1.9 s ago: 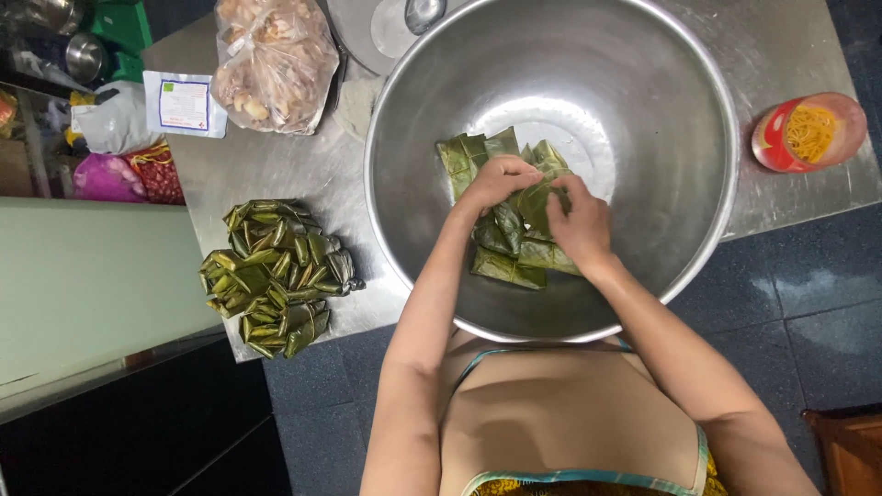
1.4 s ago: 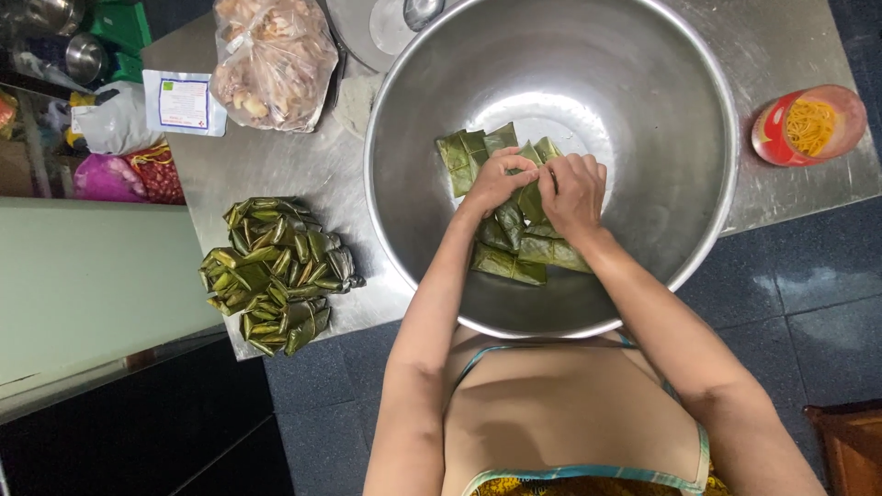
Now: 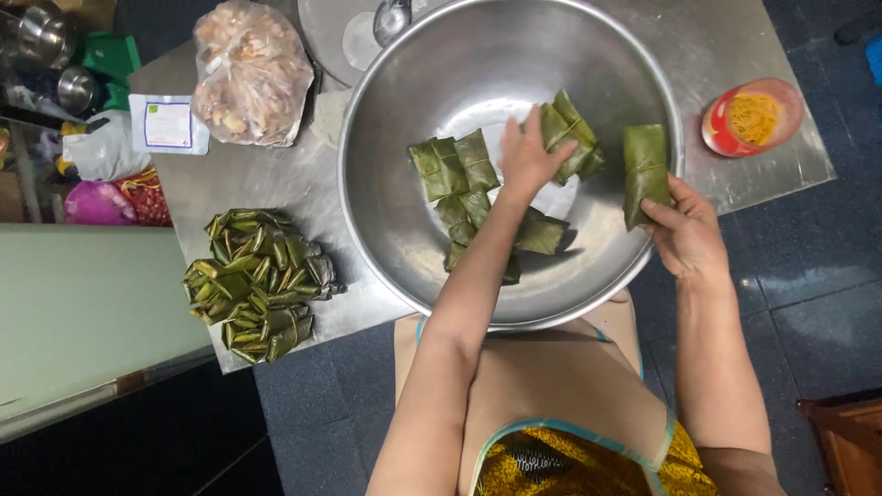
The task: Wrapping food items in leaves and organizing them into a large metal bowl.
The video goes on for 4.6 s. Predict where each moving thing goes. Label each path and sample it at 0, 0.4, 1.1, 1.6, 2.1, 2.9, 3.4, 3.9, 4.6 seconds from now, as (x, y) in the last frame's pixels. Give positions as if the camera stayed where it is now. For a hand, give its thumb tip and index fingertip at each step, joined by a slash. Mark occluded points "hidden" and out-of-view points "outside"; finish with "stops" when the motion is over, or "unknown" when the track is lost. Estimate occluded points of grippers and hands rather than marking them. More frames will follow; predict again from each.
bundle of leaf-wrapped parcels: (568, 135) (547, 155) (466, 217) (477, 229) (477, 234) (476, 232) (475, 232) (471, 220) (480, 208)
green leaf-wrapped parcel: (645, 174) (572, 135) (509, 227) (518, 227) (507, 238) (490, 236) hidden hidden hidden
green leaf-wrapped parcel: (539, 233) (539, 233) (539, 233) (539, 233) (539, 233) (539, 233) (539, 233) (523, 227) (552, 200)
left hand: (578, 142)/(540, 105) (549, 146)/(517, 135) (452, 197)/(456, 169) (478, 217)/(470, 214) (475, 215)/(472, 218) (473, 217)/(473, 216) (468, 214)/(470, 217) (448, 229)/(443, 219) (467, 227)/(463, 214)
right hand: (644, 204)/(647, 173) (581, 128)/(588, 129) (510, 220)/(513, 211) (513, 253)/(522, 217) (508, 241)/(515, 222) (493, 270)/(480, 232) (498, 247)/(486, 225) (544, 226)/(539, 196) (584, 212)/(593, 203)

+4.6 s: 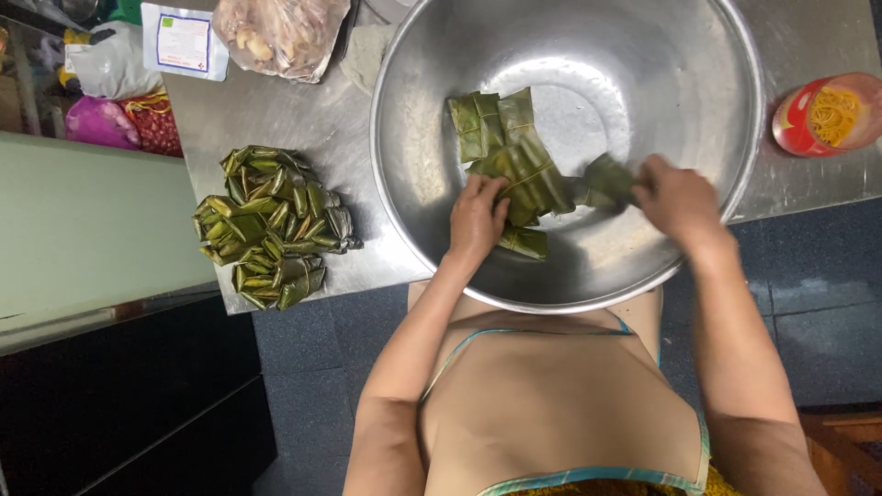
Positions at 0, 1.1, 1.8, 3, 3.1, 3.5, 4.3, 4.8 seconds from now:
bundle of leaf-wrapped parcels: (524, 179) (548, 162) (543, 198) (529, 205) (535, 206) (535, 208) (530, 201) (538, 194)
green leaf-wrapped parcel: (611, 180) (599, 164) (590, 168) (578, 204) (601, 195) (604, 197) (563, 196) hidden
left hand: (506, 198)/(504, 184) (523, 158)/(499, 134) (540, 187)/(541, 149) (548, 179)/(543, 185) (545, 178)/(542, 185) (545, 180)/(542, 189) (535, 162)/(539, 173) (561, 205)/(559, 192)
right hand: (633, 198)/(644, 189) (575, 148)/(575, 152) (595, 150)/(589, 148) (580, 223)/(580, 187) (608, 214)/(590, 180) (625, 197)/(606, 190) (576, 207)/(555, 191) (553, 199)/(560, 161)

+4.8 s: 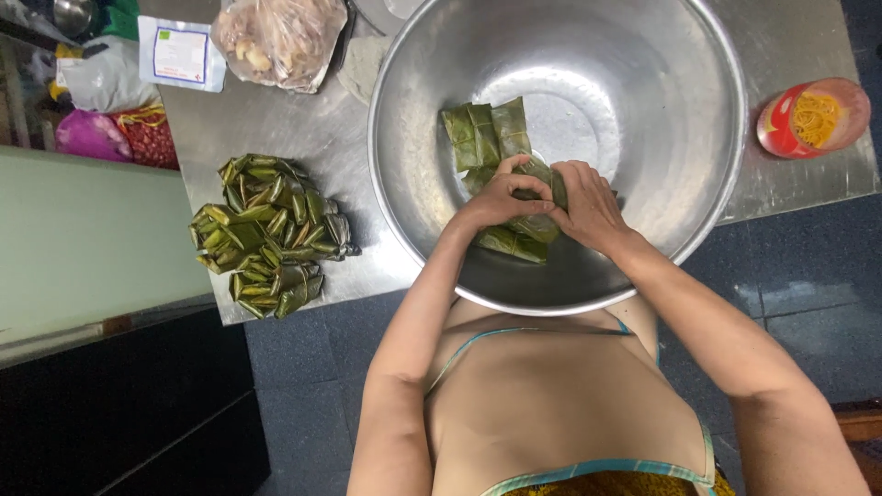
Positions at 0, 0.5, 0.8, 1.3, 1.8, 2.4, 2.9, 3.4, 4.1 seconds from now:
green leaf-wrapped parcel: hidden hidden (596, 195) (625, 157) (601, 183) (589, 201) (581, 220) (565, 234) hidden
left hand: (554, 207)/(553, 195) (547, 209)/(539, 209) (532, 205)/(523, 212) (529, 201)/(521, 202) (526, 201)/(521, 203) (525, 202)/(521, 202) (525, 204)/(522, 204) (526, 202)/(526, 202) (541, 198)/(536, 204)
right hand: (546, 202)/(552, 165) (535, 188)/(554, 144) (585, 218)/(592, 175) (627, 190)/(642, 163) (614, 204)/(600, 183) (596, 222)/(614, 195) (604, 222)/(606, 208) (582, 233)/(579, 225) (550, 195)/(551, 188)

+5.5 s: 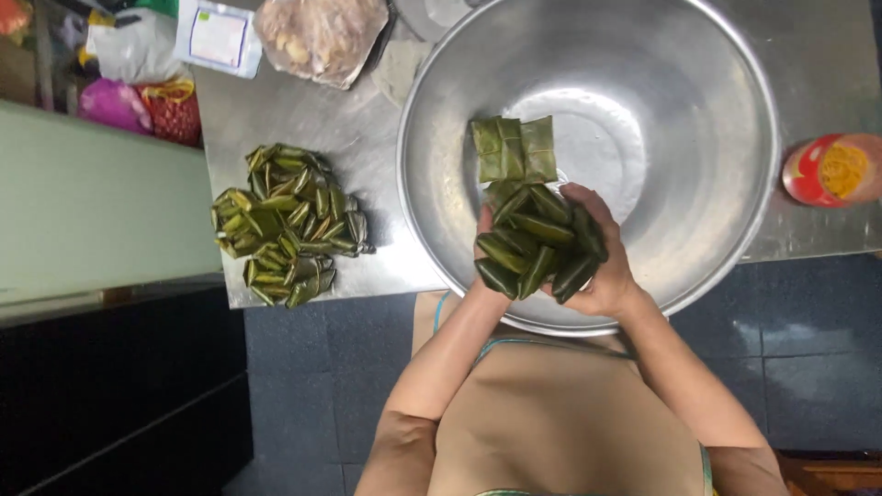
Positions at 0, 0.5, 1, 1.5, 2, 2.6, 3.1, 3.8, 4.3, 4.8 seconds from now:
bundle of leaf-wrapped parcels: (540, 241) (527, 240) (511, 228) (519, 228) (528, 239) (533, 248) (536, 254) (538, 252) (535, 246) (466, 201)
left hand: (474, 191)/(523, 160) (459, 206)/(518, 183) (464, 205)/(515, 190) (485, 205)/(524, 200) (484, 208)/(528, 206) (489, 209)/(537, 208) (500, 220)/(528, 212) (501, 222)/(528, 215) (498, 218)/(523, 215) (428, 204)/(456, 192)
right hand: (541, 292)/(568, 190) (535, 293)/(598, 198) (486, 254)/(487, 194) (494, 268)/(484, 209) (598, 239)/(595, 221) (571, 248)/(572, 226) (582, 259)/(545, 248) (542, 270)/(551, 241) (525, 278)/(550, 233) (553, 240)/(551, 216)

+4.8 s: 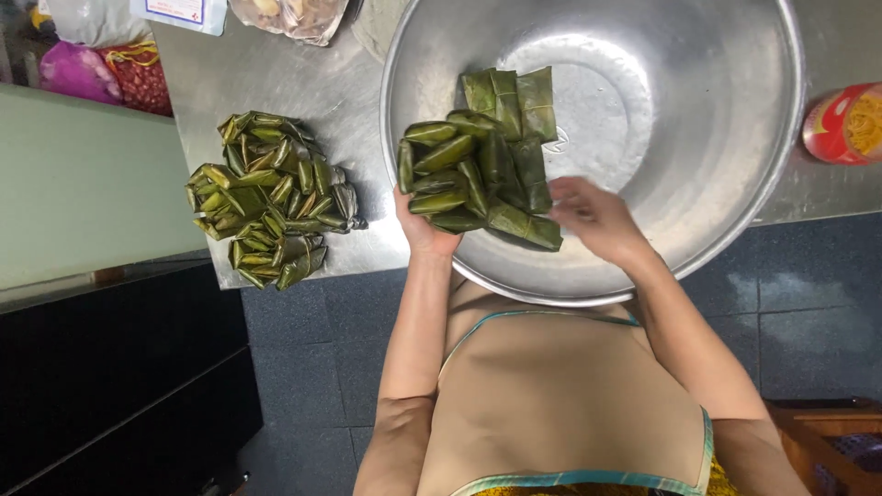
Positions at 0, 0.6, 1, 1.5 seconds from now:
bundle of leaf-wrapped parcels: (462, 171) (486, 164) (510, 175) (537, 208)
green leaf-wrapped parcel: (524, 226) (518, 219) (639, 172) (604, 179)
left hand: (421, 174)/(451, 161) (429, 160)/(457, 151) (477, 157)/(465, 142) (537, 174)/(536, 155)
right hand: (555, 212)/(553, 186) (536, 231)/(535, 207) (641, 193)/(638, 160) (610, 198)/(618, 164)

